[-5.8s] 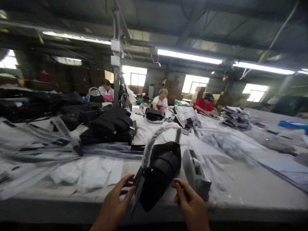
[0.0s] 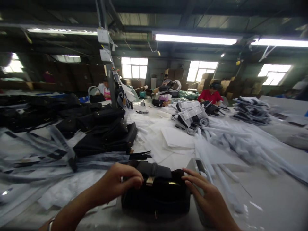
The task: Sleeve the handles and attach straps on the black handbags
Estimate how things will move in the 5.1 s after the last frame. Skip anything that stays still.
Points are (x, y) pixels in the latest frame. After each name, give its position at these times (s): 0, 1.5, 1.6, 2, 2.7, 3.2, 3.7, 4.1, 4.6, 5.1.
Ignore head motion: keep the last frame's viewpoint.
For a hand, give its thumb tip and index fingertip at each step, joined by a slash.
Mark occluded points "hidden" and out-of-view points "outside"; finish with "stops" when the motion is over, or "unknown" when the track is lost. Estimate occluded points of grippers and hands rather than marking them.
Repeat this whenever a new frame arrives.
black handbag: (155, 189) hidden (152, 188) (152, 188) (152, 188) (152, 188) (152, 188) (152, 188) (155, 190) (148, 193)
black strap with plastic sleeve: hidden (127, 132) (138, 142) (156, 158) (164, 163) (168, 166) (173, 166) (183, 169) (188, 172) (177, 174)
left hand: (139, 176)/(142, 179) (124, 138)/(126, 138) (134, 146)/(136, 146) (143, 166)/(142, 167) (147, 170)/(149, 168) (148, 171)/(149, 168) (169, 172)/(171, 172) (186, 170)/(183, 175) (190, 173)/(189, 168) (182, 178)/(178, 174)

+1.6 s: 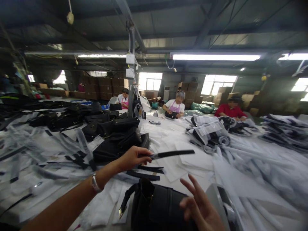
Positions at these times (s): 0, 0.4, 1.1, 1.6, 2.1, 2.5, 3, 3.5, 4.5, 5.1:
black handbag: (161, 207) (161, 207) (161, 207) (161, 207) (161, 207) (161, 207) (168, 216) (160, 218) (153, 220) (153, 222)
black strap with plastic sleeve: (155, 156) (174, 178) (183, 185) (188, 189) (194, 191) (207, 198) (212, 202) (199, 203) (207, 210) (205, 211)
left hand: (151, 160)/(152, 160) (160, 184)/(158, 185) (164, 190)/(166, 187) (165, 190)/(166, 188) (190, 197)/(191, 197) (211, 200)/(206, 206) (215, 204)/(212, 198) (206, 209)/(199, 202) (215, 218)/(203, 221) (206, 216)/(195, 220)

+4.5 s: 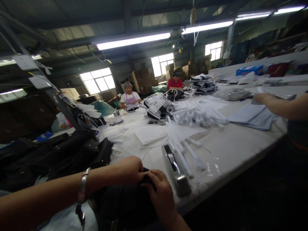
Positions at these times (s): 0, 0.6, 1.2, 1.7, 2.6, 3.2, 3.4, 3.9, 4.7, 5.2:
black handbag: (126, 207) (127, 208) (126, 208) (128, 206) (134, 205) (136, 208) (136, 208) (135, 205) (136, 203) (132, 205)
black strap with plastic sleeve: (143, 171) (144, 173) (143, 173) (143, 172) (142, 174) (144, 181) (145, 182) (154, 190) (157, 187) (146, 179)
left hand: (145, 174)/(139, 182) (142, 177)/(137, 185) (142, 179)/(137, 186) (141, 177)/(134, 185) (140, 179)/(137, 186) (146, 194)/(148, 183) (145, 190)/(146, 183) (140, 192)/(143, 184) (143, 190)/(144, 184) (143, 184)/(138, 184)
right hand: (147, 183)/(144, 174) (147, 186)/(144, 177) (142, 187)/(143, 178) (145, 184)/(146, 174) (149, 182)/(146, 176) (146, 185)/(148, 184) (152, 184)/(153, 186) (182, 193)/(181, 196) (186, 191)/(182, 190) (154, 186)/(153, 186)

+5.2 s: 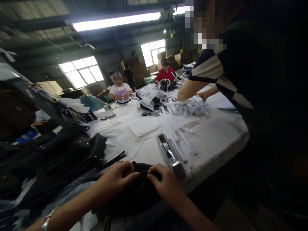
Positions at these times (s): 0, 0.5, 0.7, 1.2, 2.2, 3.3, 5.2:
black handbag: (130, 194) (131, 194) (132, 194) (133, 193) (132, 196) (116, 203) outside
black strap with plastic sleeve: (141, 169) (142, 169) (142, 169) (142, 169) (139, 171) (98, 188) outside
left hand: (139, 174)/(134, 175) (142, 176)/(135, 180) (141, 177)/(136, 178) (142, 176)/(140, 176) (141, 183)/(141, 177) (88, 169)/(92, 178) (115, 194)/(126, 182)
right hand: (150, 175)/(149, 174) (148, 175)/(148, 175) (147, 176)/(148, 176) (148, 175)/(149, 176) (145, 181)/(147, 179) (117, 182)/(116, 169) unknown

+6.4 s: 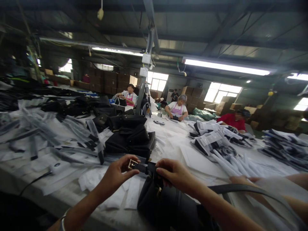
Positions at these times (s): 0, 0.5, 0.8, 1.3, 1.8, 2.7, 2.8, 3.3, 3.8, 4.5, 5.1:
black handbag: (168, 207) (169, 206) (171, 206) (171, 210) (175, 210) (174, 210) (174, 209) (180, 211) (179, 211) (178, 211) (177, 212)
black strap with plastic sleeve: (224, 189) (227, 188) (232, 188) (226, 183) (190, 155) (190, 163) (197, 168) (223, 173) (214, 173) (205, 173) (212, 166)
left hand: (139, 170)/(138, 161) (158, 171)/(157, 165) (161, 168)/(161, 162) (174, 178)/(172, 169) (180, 171)/(180, 170) (183, 172)/(183, 172) (183, 174)/(184, 173) (183, 176)/(185, 170) (184, 173)/(185, 170) (184, 172)/(183, 173) (182, 175)/(181, 173)
right hand: (156, 170)/(155, 171) (157, 160)/(158, 160) (163, 164)/(158, 156) (168, 142)/(161, 142) (201, 143)/(196, 141) (197, 158)/(194, 156) (189, 165)/(187, 162) (190, 169)/(186, 165) (198, 169)/(190, 166) (199, 169)/(191, 168) (188, 171)/(182, 169)

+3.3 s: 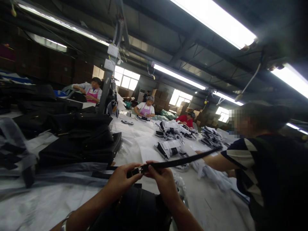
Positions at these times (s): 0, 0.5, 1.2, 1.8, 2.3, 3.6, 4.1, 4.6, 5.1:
black handbag: (137, 210) (136, 211) (135, 211) (134, 213) (131, 213) (123, 211) (129, 213) (139, 227) (139, 218)
black strap with plastic sleeve: (173, 163) (167, 165) (161, 166) (167, 159) (154, 146) (130, 167) (125, 172) (127, 174) (150, 169)
left hand: (142, 174)/(145, 168) (143, 171)/(146, 168) (144, 170)/(144, 171) (142, 174)/(142, 171) (132, 180)/(136, 168) (126, 173)/(130, 161) (89, 173)/(93, 167) (83, 189)/(84, 180) (130, 178)/(130, 176)
right hand: (149, 166)/(146, 162) (156, 164)/(149, 163) (156, 164)/(151, 165) (147, 169)/(142, 167) (187, 131)/(182, 129) (122, 180)/(126, 157) (128, 181)/(131, 169) (137, 179)/(131, 165) (147, 188)/(142, 199)

